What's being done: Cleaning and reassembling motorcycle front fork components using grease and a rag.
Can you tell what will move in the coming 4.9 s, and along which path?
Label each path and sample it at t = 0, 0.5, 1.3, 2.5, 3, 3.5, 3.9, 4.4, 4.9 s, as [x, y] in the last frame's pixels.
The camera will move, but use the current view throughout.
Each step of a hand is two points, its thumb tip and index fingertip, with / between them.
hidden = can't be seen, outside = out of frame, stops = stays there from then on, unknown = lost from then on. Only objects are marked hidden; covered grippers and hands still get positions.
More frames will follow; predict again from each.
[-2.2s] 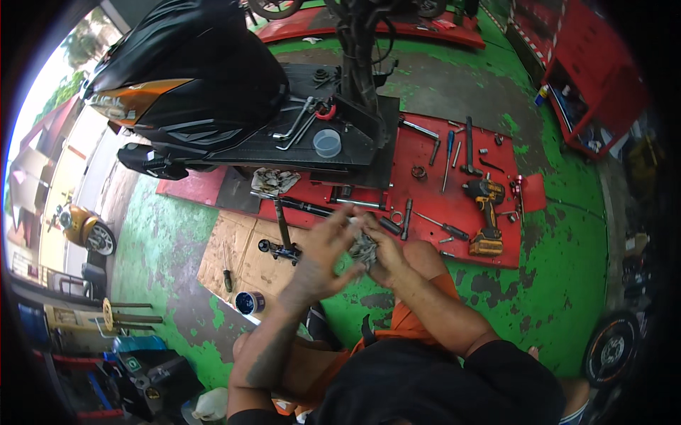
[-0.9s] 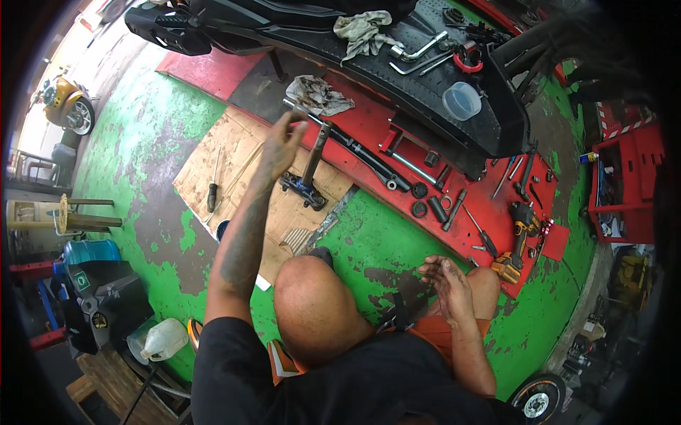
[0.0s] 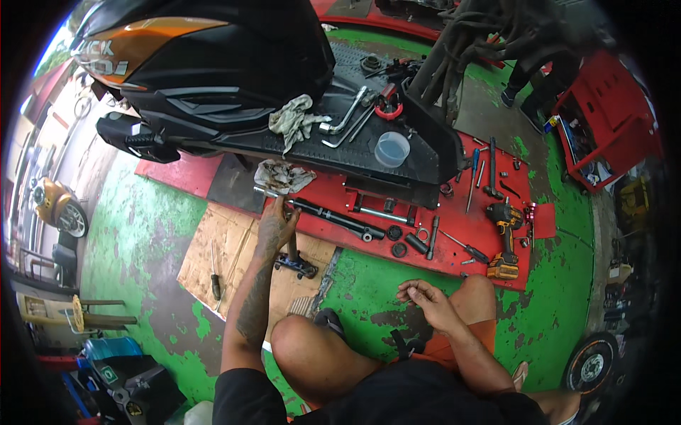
white grease-stained rag: [295, 119] [300, 123] [318, 137] [304, 128] [335, 145] [432, 196] [388, 190] [434, 210] [469, 226]
large steel bearing ring: hidden hidden [378, 69] [340, 104] [365, 126] [400, 159] [437, 199] [457, 229] hidden
thick steel bearing cone nut: [370, 64] [370, 64] [377, 65] [339, 103] [332, 108] stops
left hand: [297, 211]/[287, 201] [294, 132]/[285, 122] [328, 152]/[312, 147] [312, 148]/[301, 133] [328, 164]/[329, 156] [409, 191]/[413, 180] [388, 172]/[389, 155] [417, 190]/[423, 186] [471, 207]/[469, 207]
right hand: [411, 291]/[401, 290] [397, 189]/[392, 179] [380, 79]/[377, 69] [341, 118]/[331, 100] [347, 150]/[341, 143] [422, 210]/[415, 190] [439, 212]/[434, 199] [465, 235]/[461, 226] [472, 229]/[458, 220]

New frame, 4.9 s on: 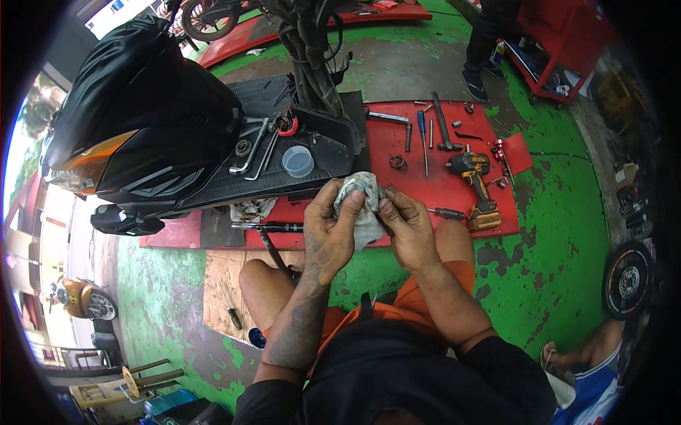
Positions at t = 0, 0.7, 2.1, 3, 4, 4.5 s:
white grease-stained rag: [362, 207] [389, 199] [340, 220] [225, 235] [254, 212] [243, 227]
large steel bearing ring: hidden hidden [378, 227] [252, 194] [296, 199] [305, 190]
left hand: [358, 190]/[365, 188] [378, 201]/[377, 195] [324, 222]/[318, 208] [225, 248]/[224, 238] [275, 228]/[270, 209] [268, 233]/[250, 226]
right hand: [381, 205]/[367, 202] [383, 225]/[374, 210] [410, 216]/[373, 190] [243, 190]/[222, 181] [285, 222]/[264, 185] [305, 198]/[279, 171]

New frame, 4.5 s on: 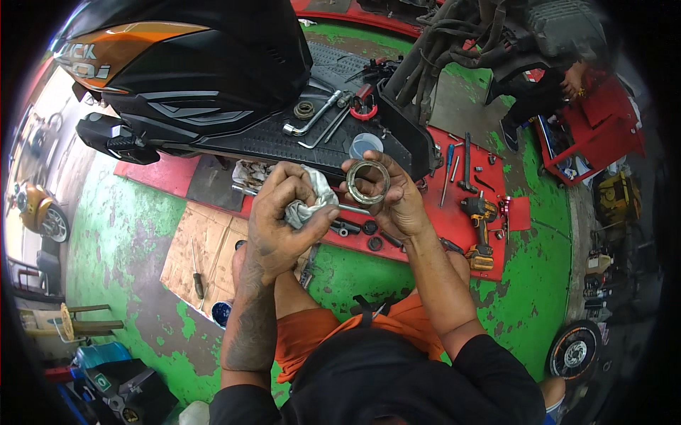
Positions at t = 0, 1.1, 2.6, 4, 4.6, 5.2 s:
white grease-stained rag: [311, 199] [334, 195] [317, 220] [378, 177] [277, 174] [272, 198]
large steel bearing ring: [368, 182] [372, 190] [261, 135] stops
thick steel bearing cone nut: [304, 109] [304, 109] [307, 106] [374, 203] [378, 210] [332, 194]
left hand: [339, 215]/[322, 201] [339, 207]/[338, 186] [321, 211]/[316, 208] [362, 186]/[357, 172] [254, 170]/[264, 156] [268, 197]/[268, 193]
right hand: [397, 193]/[362, 152] [405, 197]/[363, 158] [303, 117]/[308, 98] [379, 192]/[357, 183] [400, 208]/[365, 191] [332, 195]/[322, 179]

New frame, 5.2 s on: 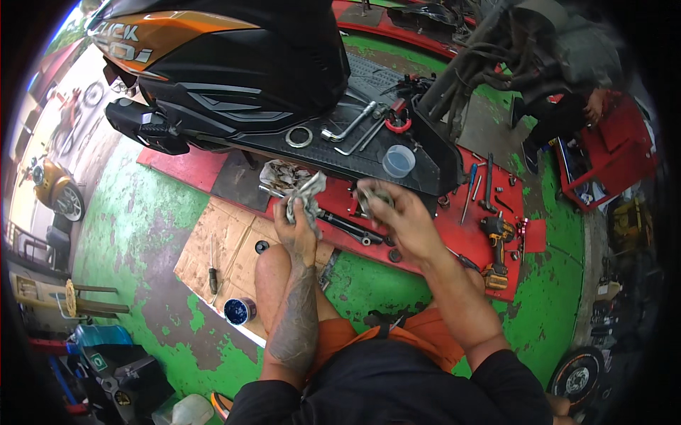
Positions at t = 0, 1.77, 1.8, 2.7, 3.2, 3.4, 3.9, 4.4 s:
white grease-stained rag: [305, 199] [331, 167] [320, 170] [297, 190] [340, 166] [325, 163] [348, 164] [396, 236]
thick steel bearing cone nut: [369, 199] [302, 134] stops
small steel lock nut: hidden [365, 181] [356, 180] [337, 131] stops
thin metal lock washer: hidden hidden hidden [342, 112] [360, 145] [368, 161] [391, 209] [407, 229]
left hand: [302, 197]/[302, 194] [332, 159]/[329, 160] [322, 157]/[322, 159] [288, 192]/[286, 179] [339, 155]/[336, 158] [322, 149]/[322, 147] [338, 161]/[342, 144] [403, 239]/[397, 240]
right hand: [370, 199]/[359, 184] [358, 176]/[352, 167] [361, 174]/[354, 165] [339, 101]/[329, 103] [341, 181]/[338, 140] [350, 180]/[347, 149] [388, 208]/[383, 192] [418, 234]/[412, 222]

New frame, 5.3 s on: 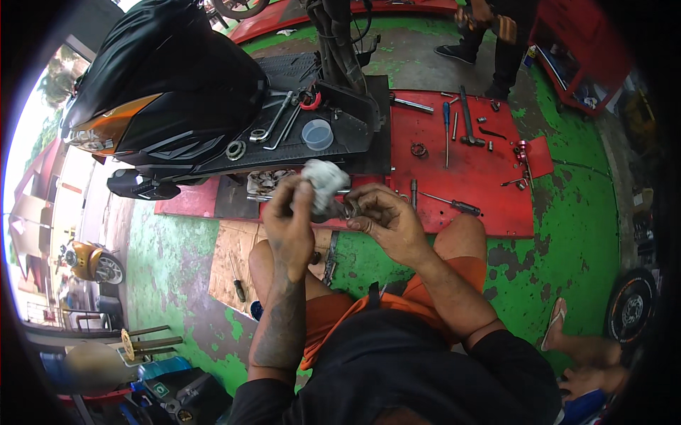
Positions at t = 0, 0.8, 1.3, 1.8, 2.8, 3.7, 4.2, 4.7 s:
white grease-stained rag: [322, 183] [310, 209] [316, 225] [306, 235] [322, 236] [333, 223] [318, 231] [323, 226]
thin metal lock washer: [349, 209] [337, 235] [344, 217] [340, 228] [333, 234] [330, 226] stops
left hand: [317, 185]/[323, 179] [299, 210]/[302, 197] [312, 224]/[301, 205] [295, 217]/[290, 214] [306, 219]/[307, 224] [333, 221]/[327, 214] [309, 222]/[309, 215] [300, 219]/[313, 212]
right hand: [355, 223]/[349, 200] [349, 248]/[341, 241] [343, 220]/[336, 211] [332, 231]/[325, 218] [329, 241]/[322, 226] [343, 212]/[328, 213] [335, 217]/[328, 217] [325, 238]/[326, 235]

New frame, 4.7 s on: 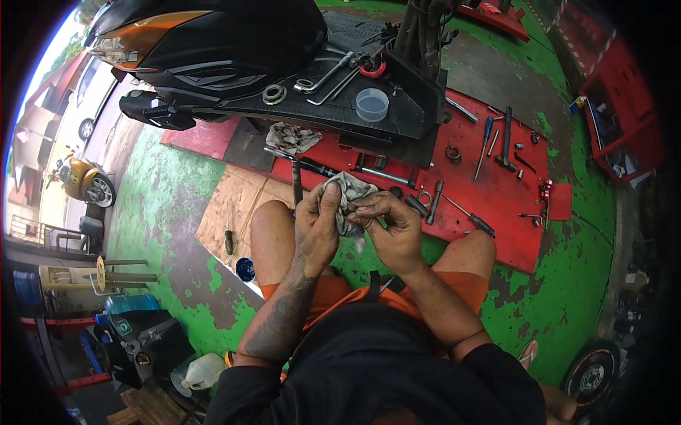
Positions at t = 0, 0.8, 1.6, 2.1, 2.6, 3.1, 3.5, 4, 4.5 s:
white grease-stained rag: [349, 202] [348, 192] [331, 53] stops
large steel bearing ring: [275, 96] [275, 96] [275, 96] [282, 97] [284, 96] [305, 111] [303, 99] [272, 94] [276, 95]
thick steel bearing cone nut: [273, 92] [273, 92] [273, 92] [282, 94] [283, 93] [303, 109] [300, 98] [287, 101] [287, 101]
thin metal lock washer: [362, 200] [364, 200] [411, 228] [403, 236] [370, 190] [364, 91] [354, 83] [347, 88] [335, 82]
left hand: [335, 188]/[349, 185] [342, 193]/[339, 180] [287, 72]/[273, 62] [280, 99]/[291, 87] [278, 102]/[288, 86] [304, 122]/[311, 103] [301, 111]/[306, 92] [267, 99]/[261, 84] [311, 156]/[296, 148]
right hand: [354, 216]/[357, 213] [365, 211]/[370, 198] [399, 232]/[409, 220] [390, 213]/[380, 216] [356, 181]/[345, 177] [346, 96]/[334, 83] [339, 89]/[329, 78] [331, 85]/[328, 69] [394, 234]/[390, 236]

